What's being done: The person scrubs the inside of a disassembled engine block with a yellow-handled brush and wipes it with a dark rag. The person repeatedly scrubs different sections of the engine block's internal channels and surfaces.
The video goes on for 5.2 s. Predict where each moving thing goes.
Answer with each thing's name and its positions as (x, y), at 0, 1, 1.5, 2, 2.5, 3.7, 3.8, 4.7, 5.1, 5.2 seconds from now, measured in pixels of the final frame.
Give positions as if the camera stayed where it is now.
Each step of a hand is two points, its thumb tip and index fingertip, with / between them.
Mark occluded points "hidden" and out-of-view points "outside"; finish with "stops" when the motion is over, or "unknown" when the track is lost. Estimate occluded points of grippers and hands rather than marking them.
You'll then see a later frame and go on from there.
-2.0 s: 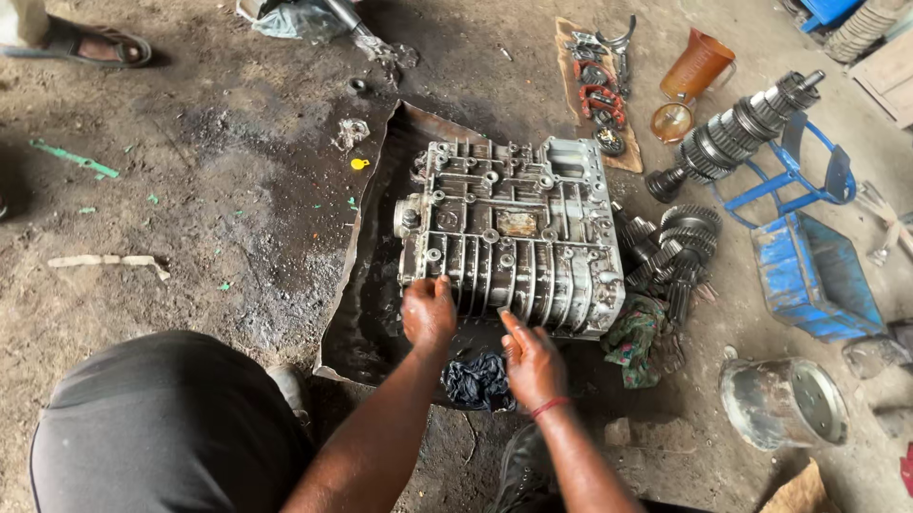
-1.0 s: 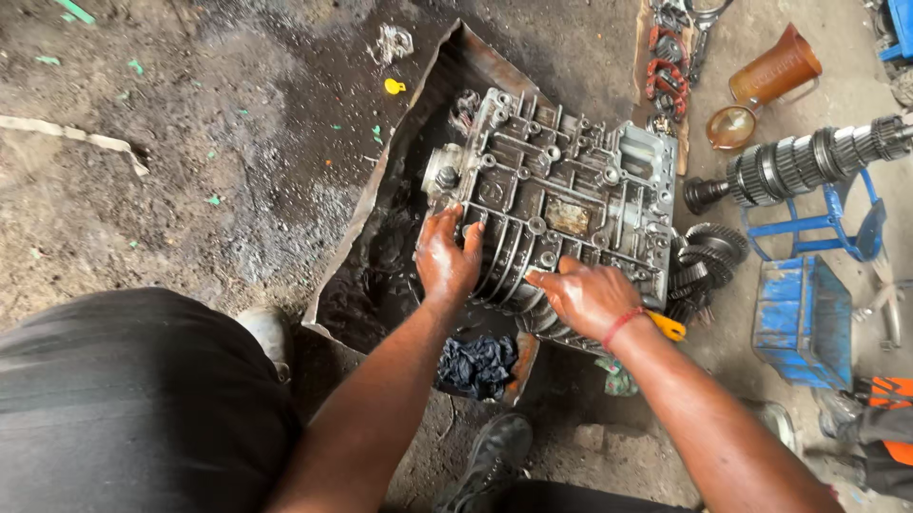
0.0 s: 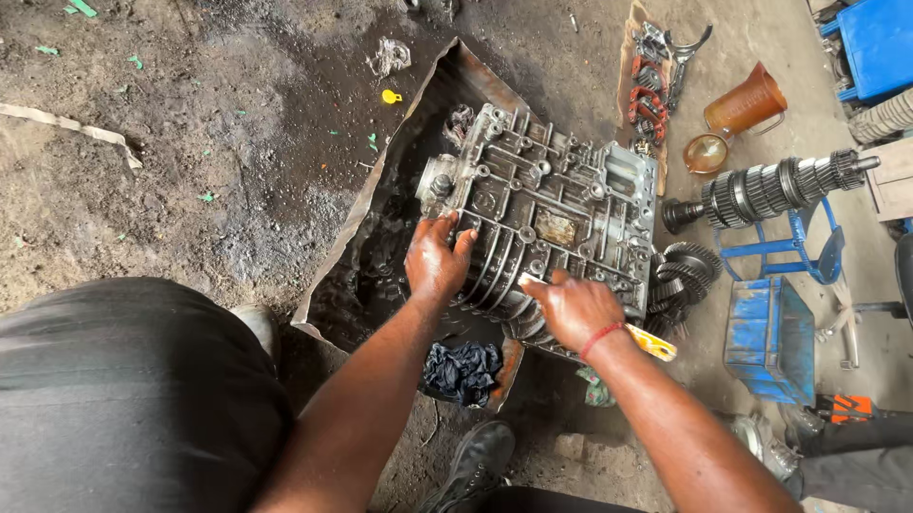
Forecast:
yellow hacksaw-blade scraper: (606, 316) (592, 344) (584, 340) (585, 338) (535, 349) (557, 349) (555, 339) (519, 331) (531, 357) (533, 361)
left hand: (474, 235)/(454, 216) (476, 236)/(455, 216) (476, 237)/(456, 217) (477, 238)/(455, 216) (475, 235)/(455, 214) (475, 236)/(454, 215) (474, 237)/(453, 216) (474, 236)/(452, 218) (465, 226)/(442, 206) (465, 221)/(442, 200)
right hand: (549, 297)/(526, 290) (544, 312)/(524, 299) (538, 306)/(520, 293) (534, 305)/(521, 288) (527, 284)/(532, 265) (536, 284)/(531, 291) (535, 281)/(531, 289) (514, 264)/(512, 267) (502, 297)/(502, 293) (500, 304)/(504, 302)

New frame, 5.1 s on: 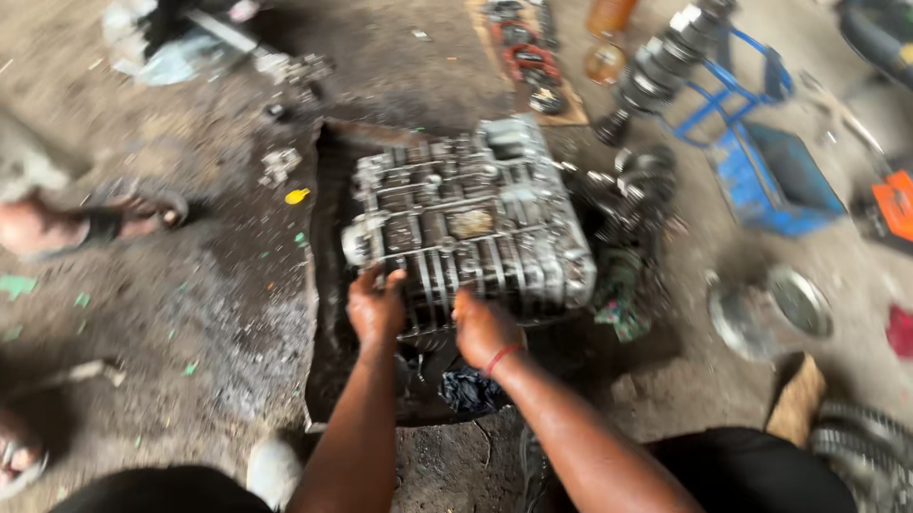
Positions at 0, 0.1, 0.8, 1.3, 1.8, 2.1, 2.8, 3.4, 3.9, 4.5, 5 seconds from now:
yellow hacksaw-blade scraper: (515, 348) (518, 351) (559, 382) (582, 270) (640, 286) (624, 293) (652, 265) (673, 259) (687, 255) (668, 282) (669, 277)
left hand: (402, 273)/(378, 268) (399, 269)/(375, 264) (399, 273)/(374, 260) (430, 269)/(415, 256) (418, 272)/(410, 265) (414, 267)/(409, 264) (421, 273)/(411, 270) stops
right hand: (460, 313)/(459, 310) (460, 320)/(463, 316) (541, 319)/(559, 310) (569, 279)/(572, 245) (609, 269)/(610, 260) (616, 277)/(597, 256) (640, 246)/(628, 233) (647, 249)/(639, 256) (628, 270)/(618, 267) (610, 283)/(602, 276) (614, 280)/(599, 275)

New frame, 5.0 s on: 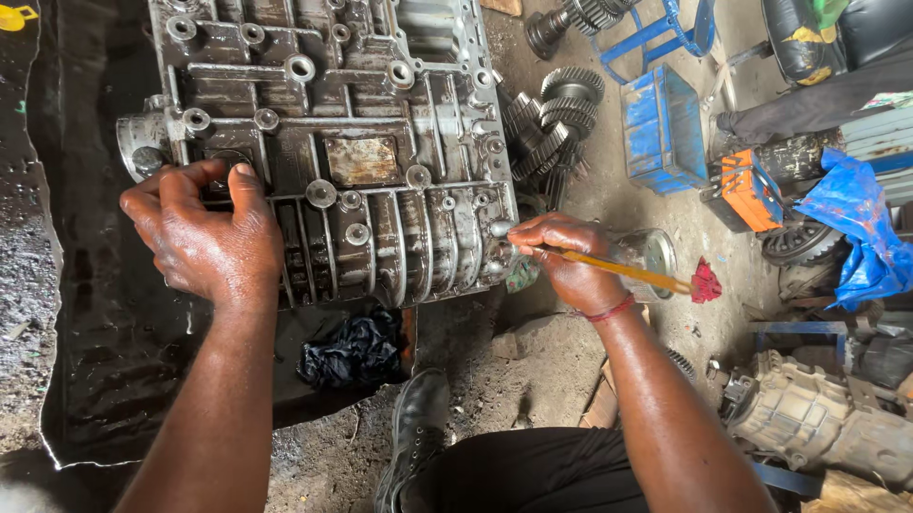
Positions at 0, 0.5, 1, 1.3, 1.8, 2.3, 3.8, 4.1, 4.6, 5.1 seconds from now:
yellow hacksaw-blade scraper: (602, 264) (568, 314) (581, 233) (579, 261) (582, 281) (577, 220) (462, 200) (565, 173) (515, 162) (491, 170)
right hand: (532, 248)/(517, 242) (531, 264)/(508, 249) (516, 240)/(510, 234) (523, 244)/(509, 238) (531, 249)/(508, 243) (512, 233)/(502, 227) (465, 241)/(470, 231) (525, 195)/(541, 182) (489, 193)/(505, 179) (474, 206)/(489, 188)

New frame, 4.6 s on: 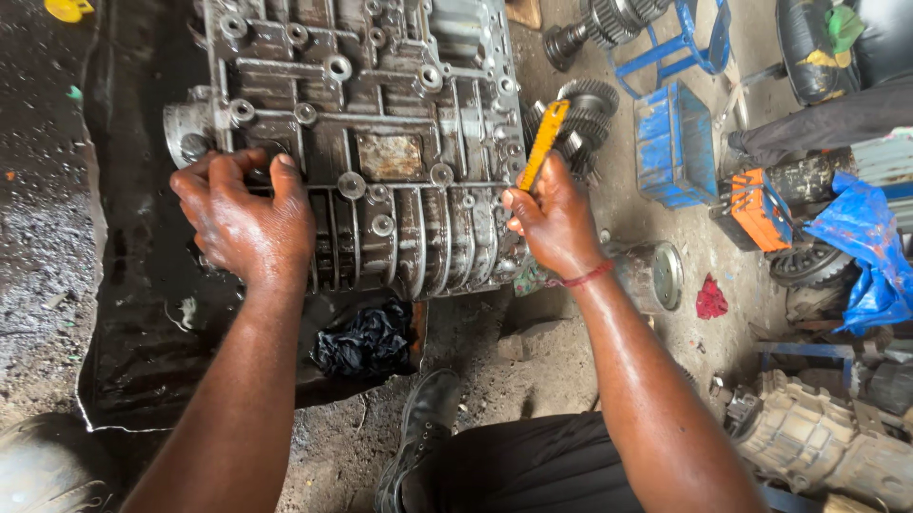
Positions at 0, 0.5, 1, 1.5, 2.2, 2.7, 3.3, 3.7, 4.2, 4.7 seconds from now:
yellow hacksaw-blade scraper: (535, 164) (513, 169) (609, 167) (579, 183) (579, 268) (531, 350) (530, 337) (521, 337) (535, 365) (538, 350)
right hand: (509, 192)/(524, 179) (494, 204)/(510, 186) (570, 175)/(588, 169) (544, 198)/(557, 188) (545, 275)/(535, 278) (512, 349)/(506, 327) (510, 342)/(503, 315) (504, 336)/(499, 309) (520, 359)/(512, 331) (519, 327)/(512, 309)

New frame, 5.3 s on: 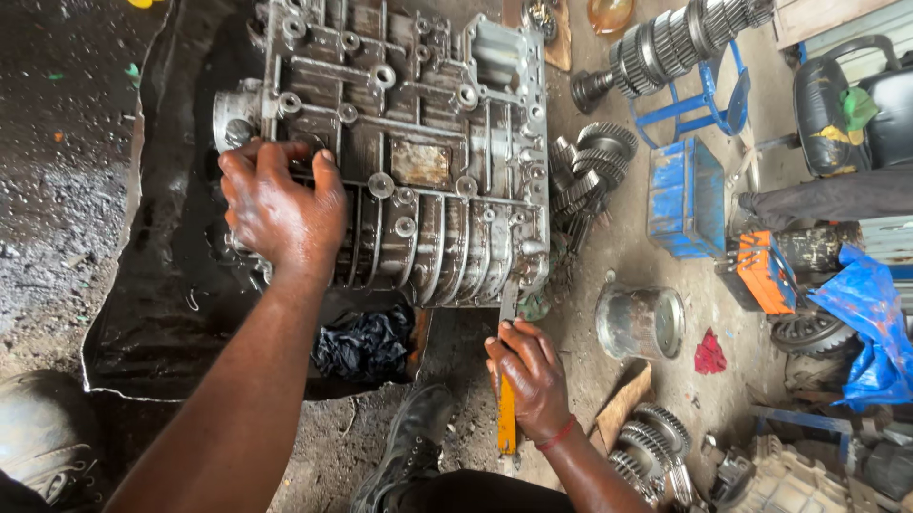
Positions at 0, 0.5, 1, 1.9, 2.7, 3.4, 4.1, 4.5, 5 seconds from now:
yellow hacksaw-blade scraper: (506, 370) (546, 351) (591, 329) (592, 326) (601, 340) (628, 271) (605, 304) (640, 281) (630, 311)
left hand: (320, 161)/(296, 158) (324, 165)/(302, 164) stops
right hand: (492, 361)/(491, 342) (546, 339)/(536, 322) (570, 308)/(566, 297) (531, 309)/(532, 288) (552, 298)/(550, 290) (561, 274)/(563, 269) (556, 289)/(557, 278) (569, 278)/(572, 271) (558, 285)/(562, 277)

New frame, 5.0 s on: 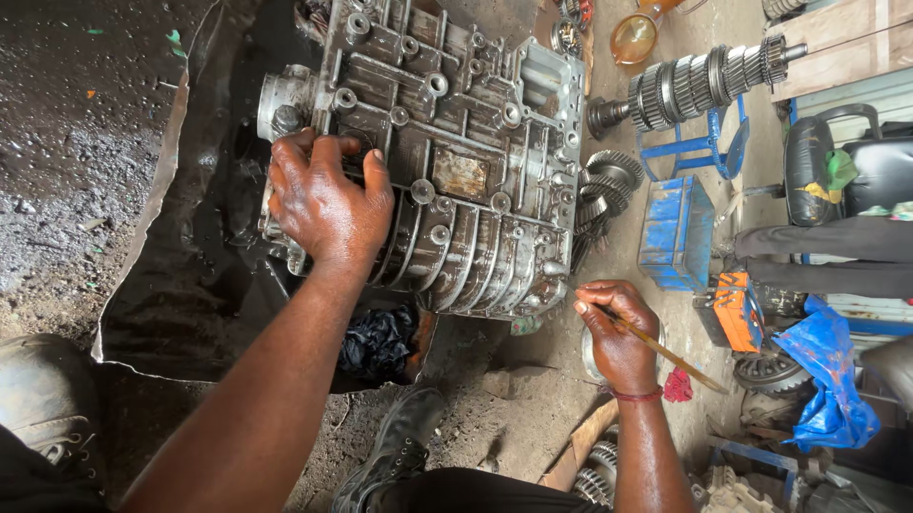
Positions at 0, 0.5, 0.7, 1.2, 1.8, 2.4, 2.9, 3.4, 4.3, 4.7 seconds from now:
yellow hacksaw-blade scraper: (645, 338) (570, 366) (570, 369) (665, 327) (658, 263) (635, 260) (638, 249) (632, 251) (639, 292) (647, 291)
right hand: (576, 304)/(581, 297) (552, 317)/(557, 304) (559, 317)/(558, 306) (598, 283)/(609, 272) (590, 254)/(592, 248) (589, 248)/(593, 241) (588, 243)/(590, 236) (583, 240)/(587, 234) (591, 260)/(593, 247) (592, 264)/(594, 251)

